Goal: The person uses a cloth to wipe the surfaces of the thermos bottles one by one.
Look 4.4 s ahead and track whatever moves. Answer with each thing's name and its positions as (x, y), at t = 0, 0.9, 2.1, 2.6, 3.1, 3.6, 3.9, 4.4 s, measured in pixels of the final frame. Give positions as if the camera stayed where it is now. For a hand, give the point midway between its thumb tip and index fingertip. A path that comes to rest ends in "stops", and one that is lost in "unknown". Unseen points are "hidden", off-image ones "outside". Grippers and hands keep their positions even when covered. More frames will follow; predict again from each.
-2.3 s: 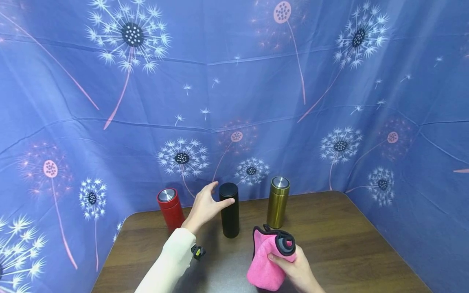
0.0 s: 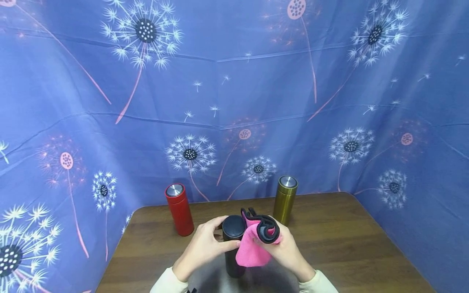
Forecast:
pink cloth with black trim: (256, 239) (251, 251) (253, 248) (254, 242) (253, 248) (252, 258) (252, 257) (253, 242)
right hand: (259, 233) (254, 246) (255, 243) (255, 235) (255, 242) (253, 252) (254, 251) (255, 236)

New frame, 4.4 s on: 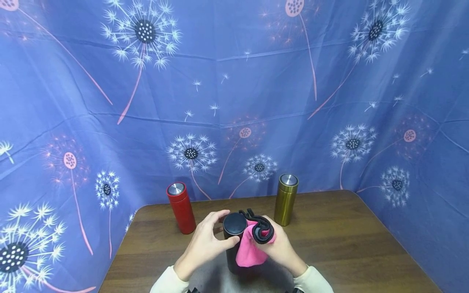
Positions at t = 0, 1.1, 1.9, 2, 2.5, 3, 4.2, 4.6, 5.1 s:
pink cloth with black trim: (254, 240) (254, 244) (254, 254) (254, 253) (253, 244) (254, 239) (253, 261) (255, 256) (255, 235)
right hand: (255, 234) (256, 239) (256, 249) (257, 248) (256, 238) (255, 233) (254, 256) (255, 250) (253, 231)

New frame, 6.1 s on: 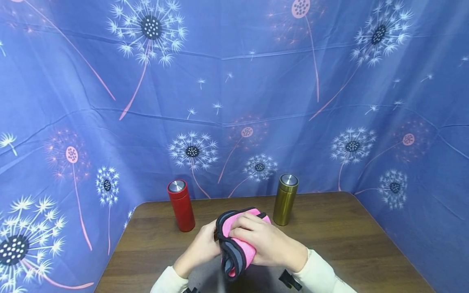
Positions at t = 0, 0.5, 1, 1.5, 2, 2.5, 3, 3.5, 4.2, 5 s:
black thermos bottle: (234, 260) (235, 264) (234, 262) (234, 261) (235, 260) (235, 259) (236, 247) (230, 238) (219, 228) (211, 219)
pink cloth with black trim: (238, 242) (231, 237) (241, 236) (239, 243) (234, 240) (243, 236) (260, 237) (273, 237) (277, 235) (269, 235)
left hand: (236, 237) (234, 238) (240, 234) (239, 235) (234, 236) (241, 233) (240, 232) (217, 223) (190, 217) (178, 219)
right hand: (236, 250) (231, 242) (240, 240) (240, 251) (237, 249) (243, 239) (259, 237) (272, 234) (276, 231) (272, 229)

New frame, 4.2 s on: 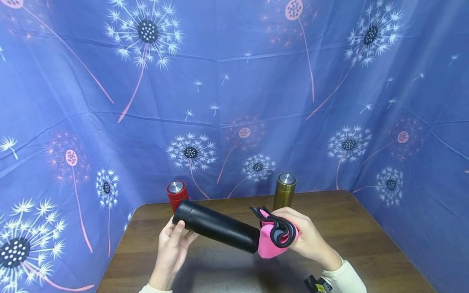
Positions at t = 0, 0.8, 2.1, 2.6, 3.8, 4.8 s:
black thermos bottle: (218, 227) (210, 219) (210, 220) (211, 223) (215, 220) (218, 193)
pink cloth with black trim: (275, 233) (267, 233) (263, 234) (266, 233) (269, 233) (275, 233)
left hand: (189, 217) (178, 219) (178, 220) (178, 220) (183, 218) (204, 180)

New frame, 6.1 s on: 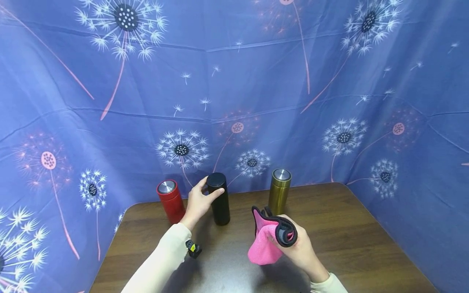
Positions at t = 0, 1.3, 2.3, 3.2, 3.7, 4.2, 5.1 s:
gold thermos bottle: (279, 194) (279, 194) (279, 194) (279, 194) (280, 196) (276, 200) (233, 242)
pink cloth with black trim: (270, 236) (273, 239) (274, 241) (279, 246) (287, 249) (289, 251) (277, 246)
left hand: (222, 183) (207, 228) (232, 208) (278, 174) (287, 178) (286, 184) (237, 225)
right hand: (275, 231) (276, 235) (279, 236) (282, 241) (292, 244) (295, 246) (280, 240)

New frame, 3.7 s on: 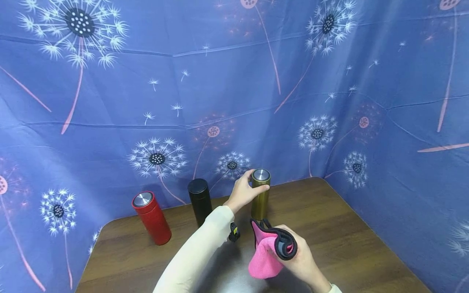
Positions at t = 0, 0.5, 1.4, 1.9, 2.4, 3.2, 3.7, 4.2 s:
gold thermos bottle: (259, 196) (256, 201) (214, 250) (214, 256) (212, 258) stops
pink cloth with black trim: (270, 249) (271, 250) (259, 247) (256, 246) (240, 241) (229, 250) (230, 263) (230, 266)
left hand: (266, 177) (265, 184) (218, 232) (217, 240) stops
right hand: (274, 244) (277, 245) (262, 241) (259, 240) (243, 234) (231, 244) (233, 257) (233, 261)

